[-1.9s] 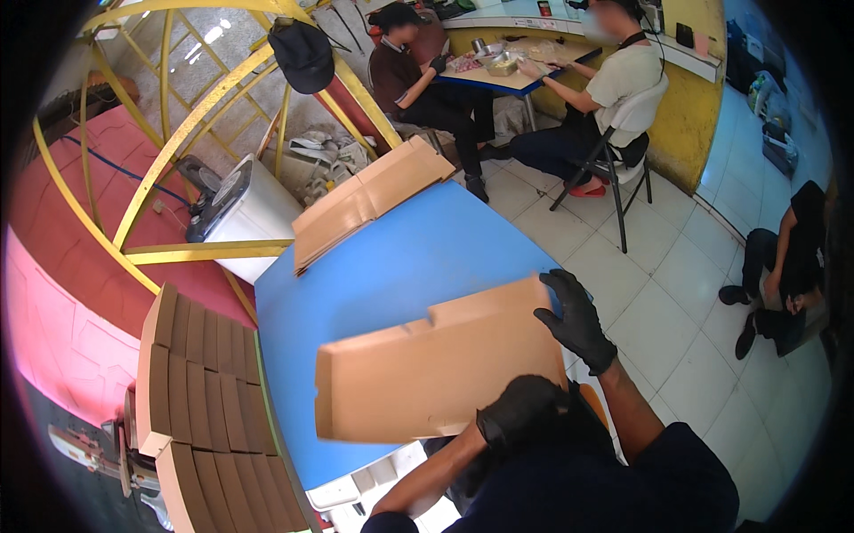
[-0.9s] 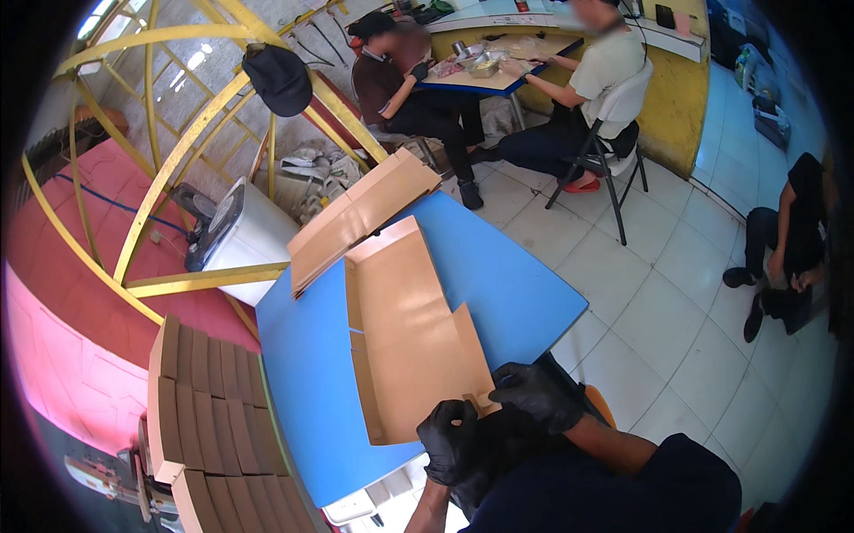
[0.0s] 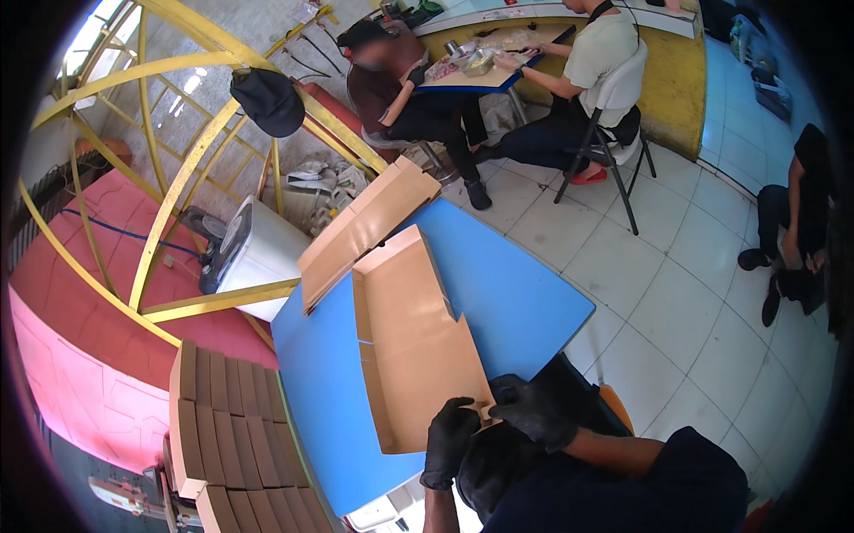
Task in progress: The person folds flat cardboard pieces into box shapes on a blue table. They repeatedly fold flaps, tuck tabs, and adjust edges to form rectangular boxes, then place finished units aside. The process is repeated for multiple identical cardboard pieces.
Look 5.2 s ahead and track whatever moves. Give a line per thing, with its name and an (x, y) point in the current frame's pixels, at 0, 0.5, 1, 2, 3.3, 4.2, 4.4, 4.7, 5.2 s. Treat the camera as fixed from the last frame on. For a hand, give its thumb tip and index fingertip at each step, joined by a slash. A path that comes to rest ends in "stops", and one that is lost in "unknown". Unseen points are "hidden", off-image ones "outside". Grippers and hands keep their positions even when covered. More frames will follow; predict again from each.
brown cardboard box with hinged lid: (414, 344) (414, 345) (421, 347) (453, 383) (404, 383) (370, 362) (375, 359) stops
left hand: (477, 417)/(476, 411) (479, 422)/(478, 414) (431, 404)/(423, 400) (397, 409)/(397, 414) (379, 415)/(352, 408) (425, 332)/(428, 332) stops
right hand: (491, 410)/(492, 388) (486, 413)/(485, 394) (503, 424)/(503, 386) (473, 331)/(486, 301) (450, 338)/(452, 328) (431, 347)/(424, 327) (444, 342)/(435, 327) (440, 331)/(437, 325) (442, 332)/(441, 323)

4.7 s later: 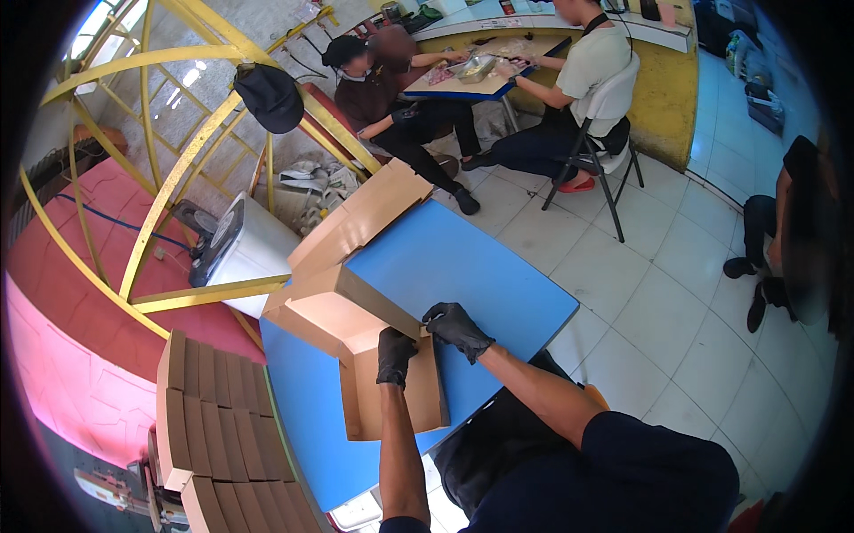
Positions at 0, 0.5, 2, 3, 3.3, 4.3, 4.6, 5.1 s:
brown cardboard box with hinged lid: (367, 349) (369, 352) (389, 340) (393, 325) (396, 331) (406, 337) stops
left hand: (412, 330)/(417, 331) (415, 329)/(421, 328) (362, 374)/(342, 380) (387, 376)/(380, 371) (388, 380)/(380, 376) (378, 397)/(376, 387) (379, 394)/(377, 387) (386, 395)/(384, 390)
right hand: (428, 328)/(425, 322) (430, 329)/(429, 320) (447, 314)/(443, 287) (383, 361)/(395, 356) (383, 380)/(392, 382) (380, 387)/(386, 380) (380, 387)/(386, 384) (389, 390)/(395, 387)

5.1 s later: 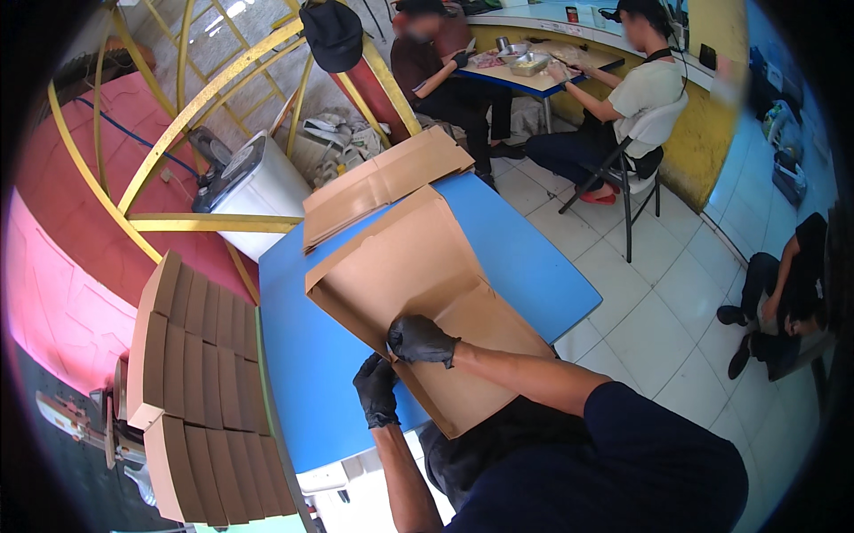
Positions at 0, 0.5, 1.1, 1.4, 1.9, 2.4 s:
brown cardboard box with hinged lid: (424, 304) (442, 302) (438, 307) (442, 304) (448, 354) (435, 348)
left hand: (388, 357)/(386, 352) (397, 348)/(386, 340) (404, 338)/(359, 320) (388, 339)/(369, 314) (381, 401)/(352, 362) (439, 420)/(398, 400)
right hand: (393, 352)/(399, 351) (403, 348)/(404, 352) (497, 291)/(509, 287) (478, 261)/(477, 246) (527, 290)/(504, 263) (509, 369)/(487, 335)

